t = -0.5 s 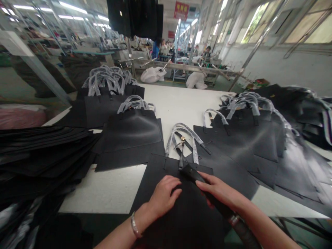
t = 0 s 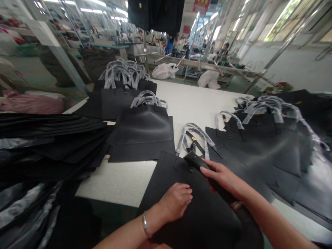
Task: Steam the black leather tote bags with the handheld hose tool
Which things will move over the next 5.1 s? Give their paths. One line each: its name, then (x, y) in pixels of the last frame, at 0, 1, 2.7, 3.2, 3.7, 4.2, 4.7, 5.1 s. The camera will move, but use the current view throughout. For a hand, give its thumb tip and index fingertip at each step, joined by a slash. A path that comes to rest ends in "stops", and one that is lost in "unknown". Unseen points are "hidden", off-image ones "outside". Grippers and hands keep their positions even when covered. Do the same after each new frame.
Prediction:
black handheld hose tool: (212, 180) (238, 208) hidden hidden (242, 186) (260, 199) (266, 184) (274, 190)
black leather tote bag panel: (187, 204) (187, 204) (188, 173) (154, 124) (146, 133) stops
black leather tote bag panel: hidden hidden hidden hidden (226, 184) (232, 210) (235, 209) (235, 209)
left hand: (190, 201)/(193, 201) (192, 204)/(197, 192) (181, 171)/(177, 160) (160, 109)/(155, 101) (206, 173)/(206, 161) (217, 206)/(226, 191) stops
right hand: (199, 168)/(196, 161) (228, 194)/(221, 187) unknown

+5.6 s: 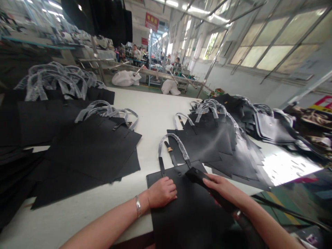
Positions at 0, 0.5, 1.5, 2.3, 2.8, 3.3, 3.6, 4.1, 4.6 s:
black handheld hose tool: (209, 187) (198, 183) (171, 188) (196, 168) (245, 217) (220, 187) (205, 188) (205, 185) (204, 183)
black leather tote bag panel: (189, 207) (185, 205) (187, 206) (182, 198) (172, 181) (176, 187) (174, 193) (173, 180) (178, 178)
left hand: (177, 199)/(174, 196) (175, 215)/(177, 196) (177, 217)/(179, 203) (169, 203)/(173, 192) (185, 201)/(188, 187) (187, 215)/(191, 197) (158, 168)/(158, 159) (161, 143)/(167, 143) (161, 143)/(161, 146)
right hand: (204, 178)/(200, 178) (188, 173)/(186, 168) (160, 184)/(158, 182) (189, 162)/(189, 155) (237, 202)/(233, 197) (217, 180)/(216, 173) (203, 187)/(205, 177) unknown

